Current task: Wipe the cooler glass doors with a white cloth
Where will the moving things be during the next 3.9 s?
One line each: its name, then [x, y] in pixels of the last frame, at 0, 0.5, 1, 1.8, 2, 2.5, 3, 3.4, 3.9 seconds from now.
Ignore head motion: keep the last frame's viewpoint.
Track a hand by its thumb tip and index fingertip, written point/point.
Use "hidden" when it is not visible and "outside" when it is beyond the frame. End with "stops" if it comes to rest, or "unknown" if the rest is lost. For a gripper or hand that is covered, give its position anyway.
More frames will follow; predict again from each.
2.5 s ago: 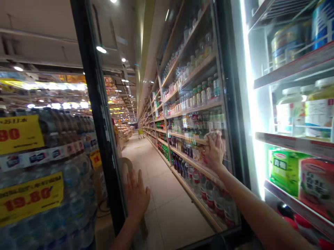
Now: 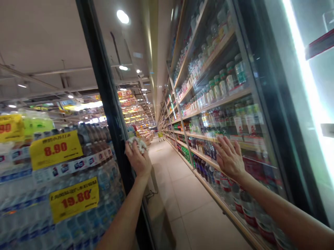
white cloth: [137, 145] [165, 140] [150, 138] [172, 137] [162, 137] [149, 138] [170, 149] [171, 140] [183, 152]
left hand: [146, 151]/[139, 141] [174, 151]/[173, 138] [158, 144]/[153, 132] [177, 145]/[179, 133] [170, 144]/[169, 132] [156, 145]/[154, 133] [170, 158]/[175, 148] [176, 150]/[178, 138] [185, 163]/[191, 153]
right hand: [217, 155]/[212, 143] [214, 152]/[210, 139] [208, 144]/[205, 131] stops

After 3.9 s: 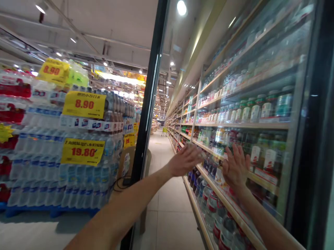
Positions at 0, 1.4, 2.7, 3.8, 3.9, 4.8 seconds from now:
white cloth: [196, 154] [211, 164] [180, 181] [170, 147] [179, 163] [205, 177]
left hand: [193, 165]/[204, 159] [207, 170]/[219, 168] [174, 184]/[184, 182] [172, 160]/[177, 151] [178, 173]/[186, 166] [199, 182]/[210, 179]
right hand: [224, 160]/[227, 147] [226, 162]/[228, 148] [224, 162]/[228, 149] [223, 164]/[228, 151] [223, 164]/[227, 151] [223, 167]/[226, 153]

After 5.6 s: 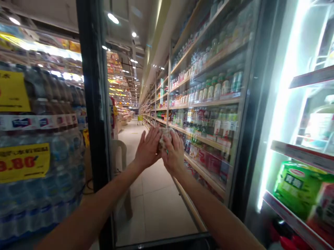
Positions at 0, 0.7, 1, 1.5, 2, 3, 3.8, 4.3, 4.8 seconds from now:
white cloth: [165, 138] [174, 144] [224, 141] [212, 140] [220, 141] [211, 155] [209, 160] [207, 166] [191, 175]
left hand: [164, 149]/[161, 132] [154, 155]/[150, 140] [153, 155]/[149, 140] [151, 155]/[149, 141] [151, 155]/[149, 142] [151, 155]/[150, 143] [150, 168]/[152, 158] [151, 170]/[152, 159] [152, 171]/[151, 159]
right hand: [162, 149]/[162, 135] [173, 153]/[169, 143] [214, 147]/[220, 136] [208, 147]/[212, 137] [210, 144]/[217, 134] [204, 162]/[209, 151] [203, 165]/[207, 155] [204, 172]/[204, 162] [192, 186]/[188, 176]

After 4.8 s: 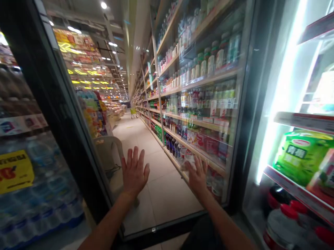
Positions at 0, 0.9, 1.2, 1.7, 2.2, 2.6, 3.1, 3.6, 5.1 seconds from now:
white cloth: [190, 161] [160, 182] [154, 149] [145, 165] [158, 168] [177, 144] [196, 125] [184, 108] [165, 71]
left hand: [147, 163]/[144, 151] [139, 195]/[144, 179] [126, 202]/[129, 184] [120, 210]/[123, 192] [133, 198]/[137, 181] [134, 198]/[137, 182] [143, 142]/[140, 125] [141, 138]/[139, 122] [169, 81]/[174, 68]
right hand: [193, 170]/[187, 162] [164, 186]/[157, 185] [159, 161]/[150, 156] [150, 175]/[141, 171] [164, 170]/[156, 168] [180, 149]/[172, 143] [200, 130]/[194, 121] [191, 114]/[180, 107] [206, 95]/[211, 80]

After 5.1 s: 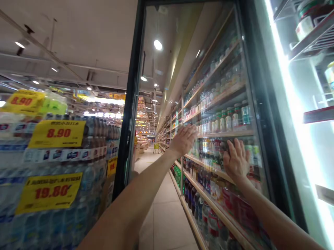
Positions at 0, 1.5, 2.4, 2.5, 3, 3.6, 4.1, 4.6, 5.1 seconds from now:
white cloth: [190, 133] [164, 133] [166, 145] [143, 135] [153, 135] [190, 142] [190, 130] [182, 141] [188, 143]
left hand: [192, 140]/[196, 131] [171, 139]/[171, 129] [169, 153]/[172, 142] [153, 141]/[151, 130] [163, 139]/[160, 129] [188, 146]/[188, 132] [164, 148]/[160, 135] stops
right hand: [225, 152]/[228, 141] [205, 150]/[206, 138] [206, 152]/[207, 139] [206, 152]/[207, 140] [206, 152]/[207, 139] [197, 153]/[195, 138] [191, 137]/[186, 127] [182, 149]/[175, 140] [189, 153]/[183, 143]

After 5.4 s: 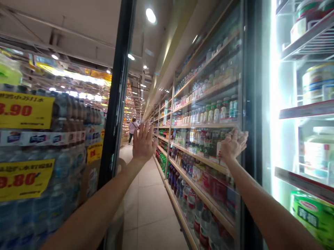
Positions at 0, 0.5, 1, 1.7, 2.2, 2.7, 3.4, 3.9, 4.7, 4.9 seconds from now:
white cloth: [236, 137] [230, 140] [233, 147] [214, 147] [230, 152] [228, 148] [185, 149] [171, 131] [236, 155] [195, 158]
left hand: [156, 139]/[154, 125] [156, 139]/[154, 126] [156, 153]/[155, 139] unknown
right hand: [226, 135]/[232, 128] [221, 142]/[229, 131] [222, 145]/[230, 136] [208, 152]/[212, 141] [224, 150]/[231, 141] [218, 148]/[223, 140] [183, 158]/[179, 148] [177, 138]/[172, 128] [223, 155]/[227, 143] [192, 167]/[190, 157]

